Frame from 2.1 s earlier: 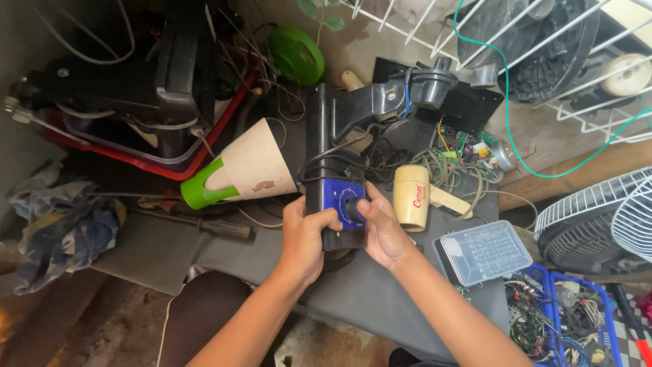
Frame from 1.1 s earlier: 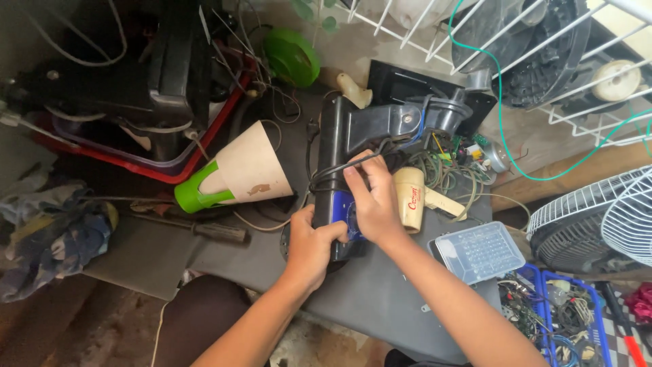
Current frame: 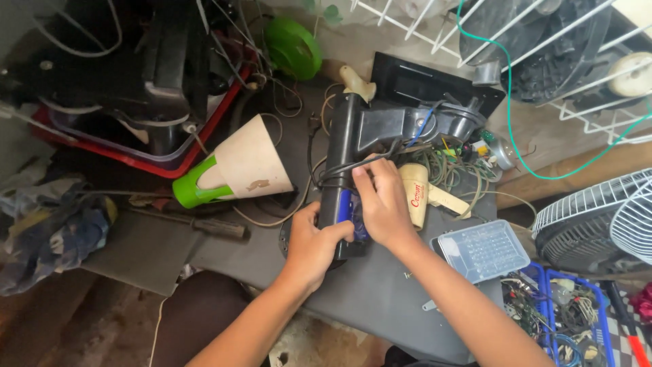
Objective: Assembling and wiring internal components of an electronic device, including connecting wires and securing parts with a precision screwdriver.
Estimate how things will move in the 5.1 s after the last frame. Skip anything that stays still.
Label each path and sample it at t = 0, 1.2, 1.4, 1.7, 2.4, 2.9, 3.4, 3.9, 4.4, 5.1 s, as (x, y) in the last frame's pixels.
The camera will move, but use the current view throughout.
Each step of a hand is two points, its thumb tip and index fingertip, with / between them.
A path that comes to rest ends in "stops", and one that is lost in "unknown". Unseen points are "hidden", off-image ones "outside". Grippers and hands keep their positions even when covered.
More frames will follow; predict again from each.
black fan base housing with blue control panel: (341, 171) (335, 177) (334, 175) (335, 174) (336, 174) (343, 176) (367, 169) (401, 159) (394, 157) (389, 160)
left hand: (352, 235)/(346, 221) (348, 236)/(337, 233) (348, 238)/(344, 225) (349, 238)/(345, 226) (349, 233)/(344, 224) (355, 237)/(348, 216) (392, 253)/(365, 219) (385, 244)/(364, 191) (368, 211)/(372, 205) (351, 219)/(372, 192)
right hand: (359, 166)/(357, 183) (360, 154)/(350, 182) (359, 203)/(367, 201) (355, 226)/(361, 206) (358, 226)/(362, 204) (370, 235)/(376, 198) (394, 209)/(373, 193) (390, 214)/(387, 181) (395, 231)/(387, 191) (399, 245)/(399, 247)

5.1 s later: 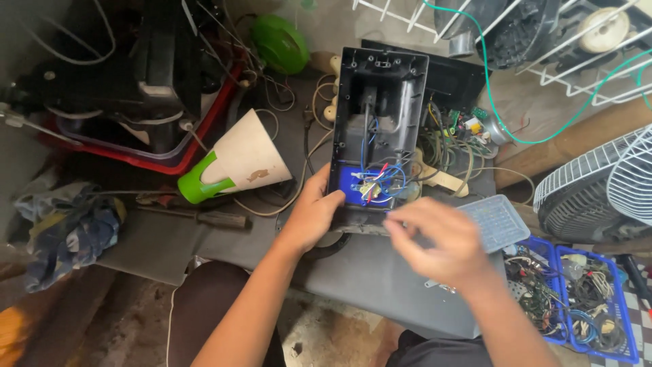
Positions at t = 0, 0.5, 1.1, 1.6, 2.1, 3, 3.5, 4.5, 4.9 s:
left hand: (343, 198)/(362, 171) (349, 201)/(358, 159) (357, 198)/(358, 163) (373, 189)/(363, 171) (371, 185)/(366, 170) (373, 188)/(361, 164) (365, 177)/(359, 164) (368, 172)/(362, 160) (368, 173)/(362, 161)
right hand: (390, 218)/(389, 220) (365, 201)/(370, 189) (378, 197)/(376, 196) (381, 198)/(381, 200) (383, 200)/(382, 196) (379, 192)/(384, 190) (394, 191)/(384, 189) (395, 187)/(391, 190) (374, 201)/(384, 190)

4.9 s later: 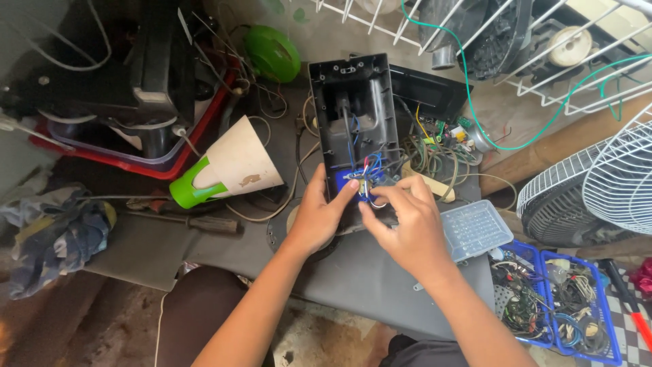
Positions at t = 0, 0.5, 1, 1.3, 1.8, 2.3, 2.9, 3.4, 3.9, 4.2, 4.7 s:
black fan base housing with blue control panel: (357, 139) (354, 136) (358, 140) (360, 141) (359, 141) (359, 139) (365, 148) (366, 153) (362, 146) (350, 138) (350, 139)
left hand: (358, 177)/(351, 166) (364, 180)/(354, 167) (362, 186)/(350, 165) (360, 190)/(350, 166) (359, 190)/(349, 166) (358, 185)/(350, 169) (366, 191)/(354, 175) (373, 194)/(358, 179) (364, 184)/(355, 166) (351, 176)/(344, 162) (348, 175)/(342, 162)
right hand: (363, 204)/(373, 193) (364, 203)/(357, 194) (382, 190)/(385, 171) (382, 190)/(385, 183) (382, 192)/(381, 185) (386, 192)/(388, 194) (425, 210)/(421, 211) (409, 261)/(405, 260) (422, 231)/(416, 228) (405, 237)/(402, 229) (404, 232)/(402, 224)

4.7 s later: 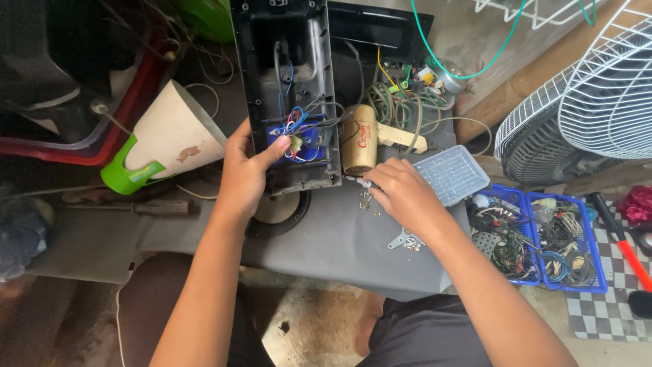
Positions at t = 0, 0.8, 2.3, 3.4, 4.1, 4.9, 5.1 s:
black fan base housing with blue control panel: (288, 92) (311, 102) stops
clear-lidded screwdriver bit case: (450, 175) (444, 182) (427, 154) stops
flat metal link arm: hidden (422, 224) (422, 224) (400, 203) stops
left hand: (292, 134)/(285, 120) (315, 149)/(305, 131) stops
right hand: (371, 191)/(367, 182) (410, 205)/(401, 179) (437, 191)/(427, 184) (415, 202)/(403, 198) (440, 230)/(429, 215) (429, 216)/(424, 205) (432, 213)/(426, 200)

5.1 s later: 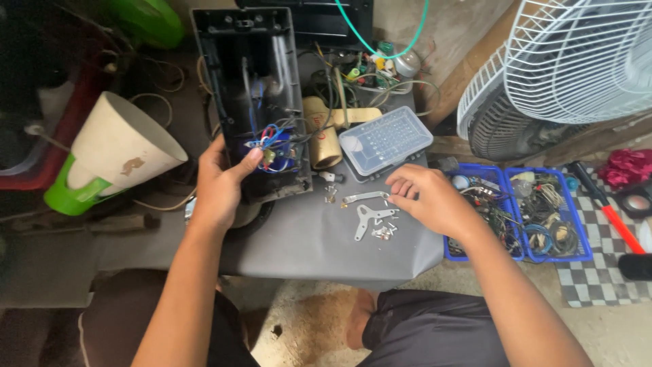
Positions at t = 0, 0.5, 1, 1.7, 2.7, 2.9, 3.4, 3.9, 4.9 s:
small screw: (388, 198) (307, 176) (268, 153) (267, 151) (267, 154) (266, 153) hidden hidden hidden
left hand: (263, 146)/(254, 128) (252, 140)/(252, 129) (255, 157)/(251, 137) (250, 167)/(251, 140) (253, 163)/(250, 139) (251, 163)/(251, 140) (248, 160)/(254, 143) (250, 162)/(257, 142) (256, 156)/(250, 127)
right hand: (396, 199)/(389, 187) (314, 180)/(306, 178) (274, 150)/(270, 153) (275, 149)/(271, 151) (272, 151)/(265, 152) (273, 150)/(267, 149) (281, 157)/(275, 148) (284, 157)/(278, 149) (284, 154)/(280, 144)

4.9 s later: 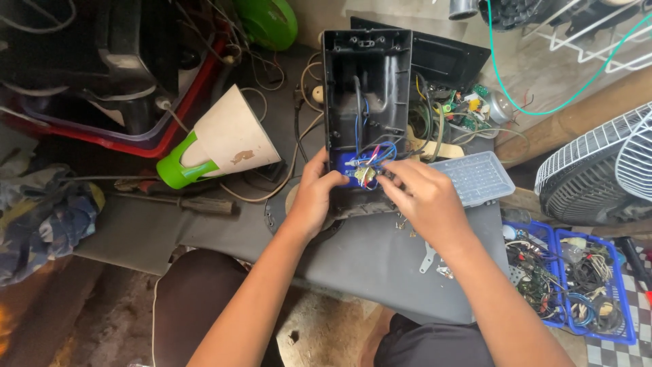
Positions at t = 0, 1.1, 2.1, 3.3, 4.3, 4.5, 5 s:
right hand: (383, 177)/(383, 167) (390, 182)/(386, 175) (393, 173)/(395, 175) (374, 181)/(374, 178) (391, 169)/(384, 168) (427, 161)/(409, 156) (401, 186)/(409, 202)

